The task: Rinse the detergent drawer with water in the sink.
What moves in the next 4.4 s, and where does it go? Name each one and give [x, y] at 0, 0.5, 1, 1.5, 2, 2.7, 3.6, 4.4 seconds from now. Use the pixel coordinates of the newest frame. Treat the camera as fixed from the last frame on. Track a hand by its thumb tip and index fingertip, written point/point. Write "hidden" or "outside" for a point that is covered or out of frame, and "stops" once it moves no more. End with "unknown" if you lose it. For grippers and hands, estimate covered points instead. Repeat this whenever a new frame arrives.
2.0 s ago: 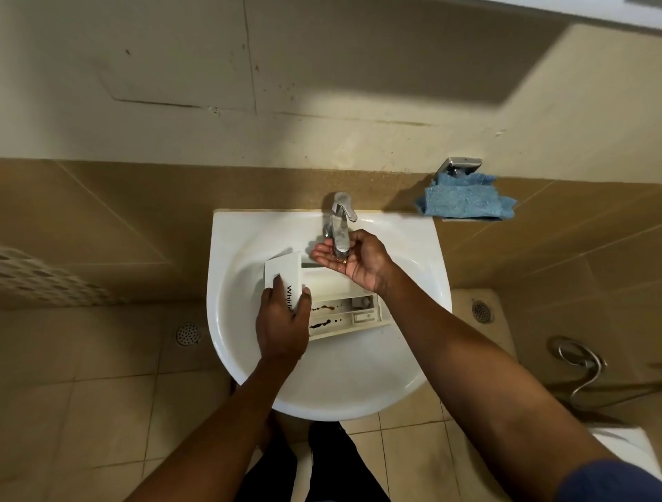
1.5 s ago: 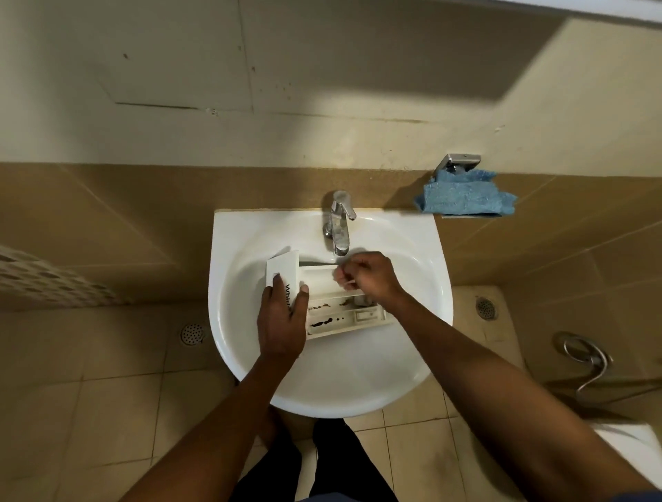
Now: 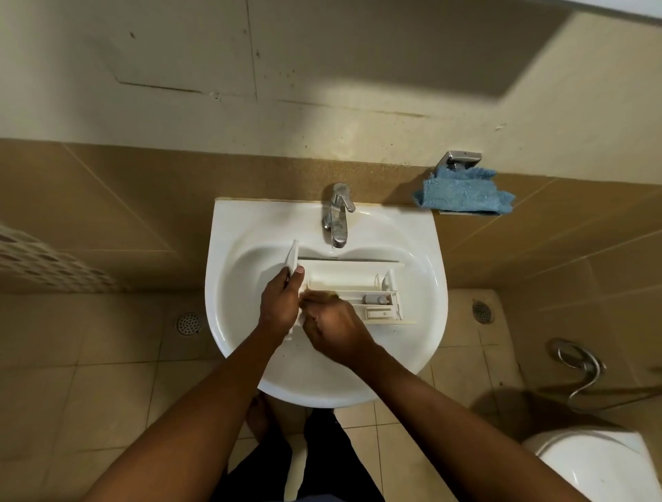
right hand: [310, 315]/[302, 307] [312, 333]/[304, 322] [322, 291]/[316, 300] [341, 242]/[320, 244] [324, 295]/[311, 307] [334, 258]/[312, 259] [326, 274]/[312, 281] [312, 318]/[309, 303]

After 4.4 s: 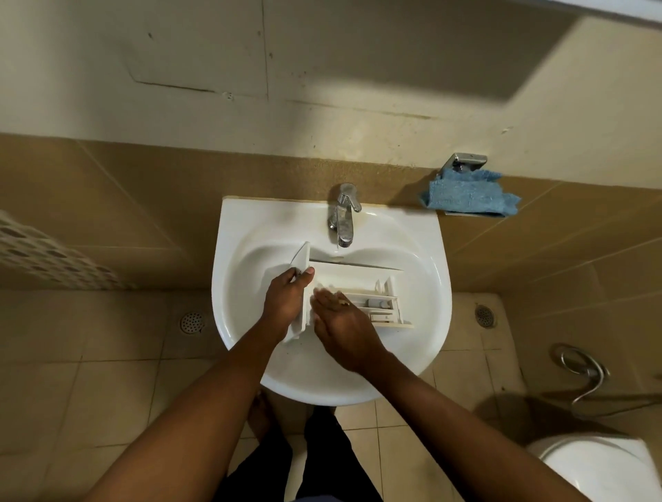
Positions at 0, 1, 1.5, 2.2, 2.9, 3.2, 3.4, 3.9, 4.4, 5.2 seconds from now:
right hand: [318, 317]/[315, 301] [321, 311]/[316, 295] [322, 319]/[317, 300] [352, 237]/[333, 234] [317, 336]/[309, 320] [319, 341]/[310, 325] [315, 325]/[307, 310] [353, 234]/[342, 236] [328, 287]/[316, 295] [316, 316]/[315, 308]

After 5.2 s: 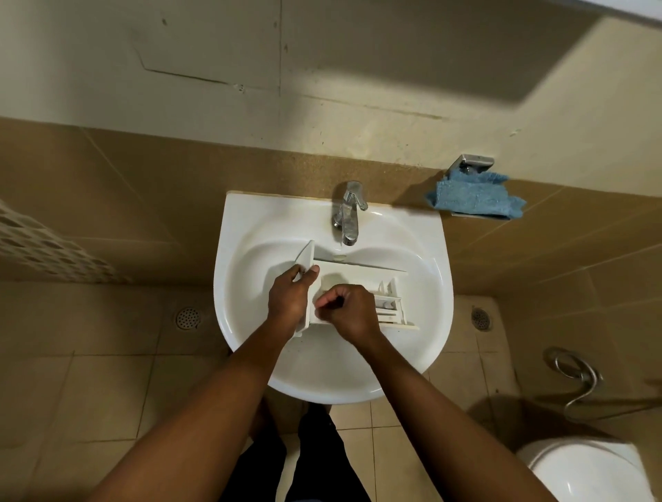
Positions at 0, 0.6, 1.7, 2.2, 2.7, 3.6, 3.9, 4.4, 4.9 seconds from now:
left hand: [316, 265]/[313, 281] [314, 264]/[310, 270] [315, 265]/[313, 275] [316, 265]/[313, 278] [315, 265]/[309, 271] [315, 264]/[304, 267] [315, 264]/[309, 272] stops
right hand: [318, 314]/[318, 306] [326, 293]/[319, 293] [330, 254]/[331, 249] [350, 235]/[328, 231] [319, 333]/[313, 329] [324, 343]/[315, 321] [328, 338]/[318, 318] [330, 334]/[319, 311] [339, 258]/[328, 243]

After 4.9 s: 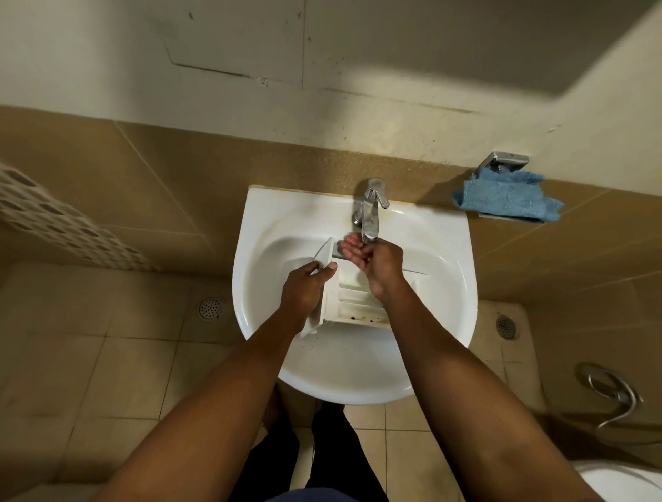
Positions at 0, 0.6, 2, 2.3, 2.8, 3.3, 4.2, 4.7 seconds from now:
left hand: [335, 262]/[329, 268] [336, 261]/[332, 272] [339, 261]/[335, 271] [337, 259]/[327, 269] [335, 262]/[332, 281] [329, 264]/[332, 273] [327, 265]/[330, 262] [328, 264]/[331, 260]
right hand: [360, 255]/[349, 239] [342, 285]/[330, 285] [349, 269]/[339, 262] [356, 258]/[345, 240] [362, 290]/[345, 297] [343, 304]/[345, 304] [358, 261]/[359, 261] [381, 234]/[361, 229]

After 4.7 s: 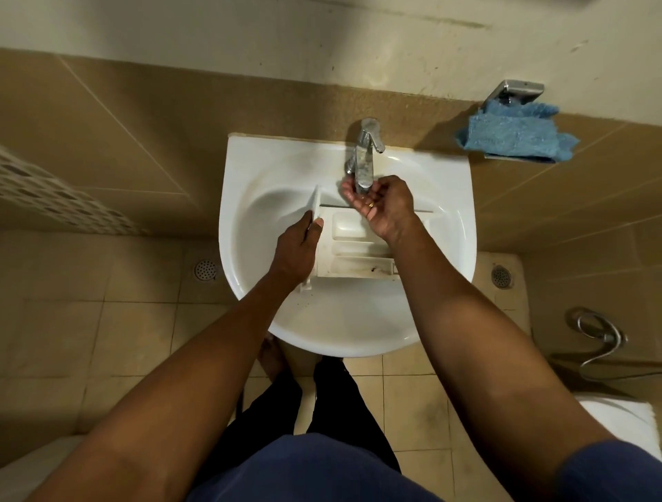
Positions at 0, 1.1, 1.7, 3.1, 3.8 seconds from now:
left hand: [317, 219]/[321, 214] [304, 219]/[315, 223] [318, 223]/[322, 229] [307, 223]/[311, 212] [313, 226]/[304, 208]
right hand: [373, 184]/[351, 179] [338, 249]/[340, 254] [331, 276]/[335, 267] [365, 183]/[340, 181] [339, 240]/[331, 265]

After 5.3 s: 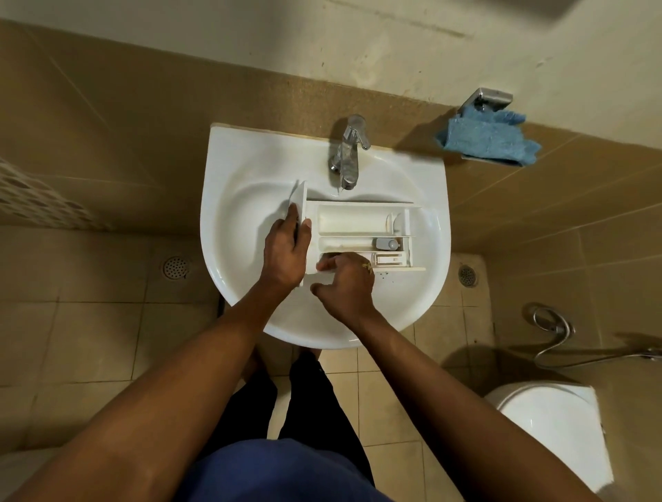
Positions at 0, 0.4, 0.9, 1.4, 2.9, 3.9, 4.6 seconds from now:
right hand: [313, 285]/[319, 268] [331, 289]/[326, 267] [322, 284]/[317, 271] [325, 285]/[320, 270] [331, 282]/[323, 271] [350, 173]/[327, 178] [358, 279]/[361, 268]

